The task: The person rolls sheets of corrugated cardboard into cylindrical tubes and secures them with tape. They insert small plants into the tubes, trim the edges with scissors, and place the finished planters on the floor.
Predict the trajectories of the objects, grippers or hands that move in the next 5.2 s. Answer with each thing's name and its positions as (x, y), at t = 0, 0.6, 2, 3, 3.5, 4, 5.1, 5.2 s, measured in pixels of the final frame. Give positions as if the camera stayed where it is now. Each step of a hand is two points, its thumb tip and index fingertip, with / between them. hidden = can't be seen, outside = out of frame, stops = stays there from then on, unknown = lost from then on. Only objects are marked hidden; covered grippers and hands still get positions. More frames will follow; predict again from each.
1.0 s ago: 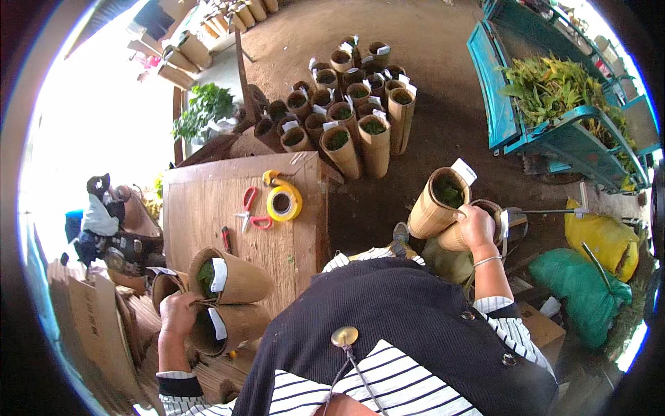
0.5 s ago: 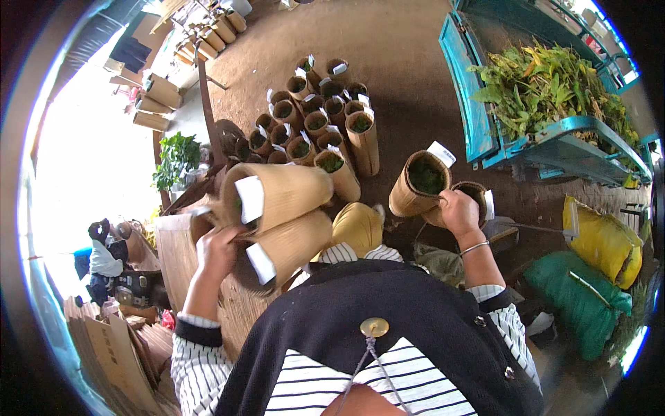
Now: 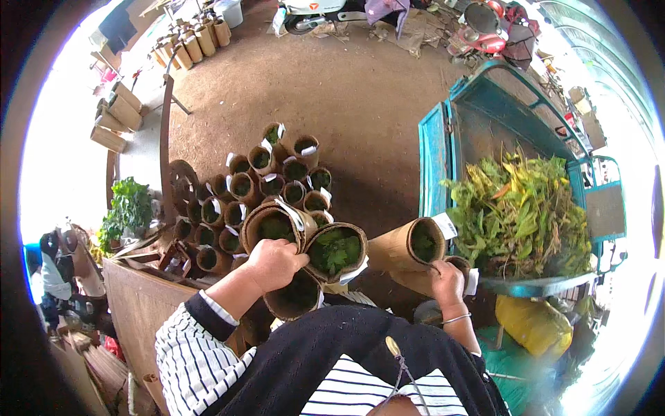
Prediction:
bunch of three cardboard tube planters: (301, 255) (294, 139) (225, 20) (195, 23) (202, 28) (208, 35) stops
bunch of two cardboard tube planters: (421, 256) (412, 147) (283, 4) outside (245, 3) (238, 17) (230, 20) (230, 20)
left hand: (294, 267)/(298, 263) (289, 164)/(291, 165) (222, 37)/(224, 39) (194, 35)/(193, 37) (204, 38)/(204, 39) (213, 42)/(212, 45) (238, 28)/(238, 33) (238, 27)/(238, 32)
right hand: (431, 270)/(432, 264) (430, 153)/(429, 150) (288, 3)/(288, 3) outside outside/(250, 0) (239, 16)/(241, 17) (253, 8)/(253, 11) (251, 8)/(251, 10)

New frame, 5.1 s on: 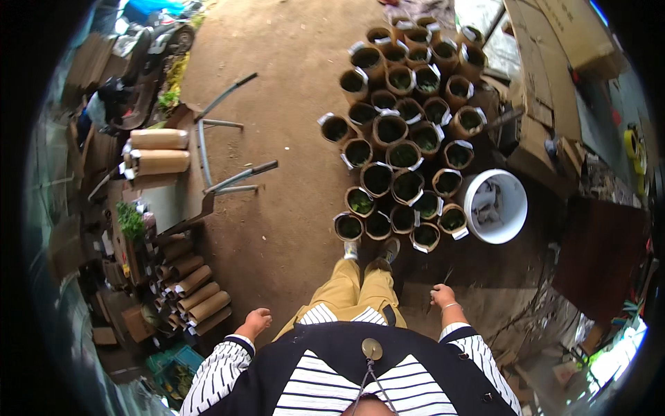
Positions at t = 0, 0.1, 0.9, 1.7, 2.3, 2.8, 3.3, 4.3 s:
white paper label: hidden hidden hidden hidden hidden (159, 199) (142, 197) (158, 198)
left hand: (271, 314)/(272, 309) (273, 314)/(274, 309) (250, 302)/(251, 298) (229, 324)/(232, 322) (175, 305)/(177, 304) (170, 297)/(172, 294) (141, 236)/(142, 231) (162, 232)/(165, 232)
right hand: (431, 291)/(432, 285) (439, 285)/(440, 279) (321, 251)/(320, 251) (228, 213)/(231, 208) (150, 211)/(154, 212) (158, 191)/(166, 195) (142, 198)/(145, 198) (157, 203)/(162, 202)

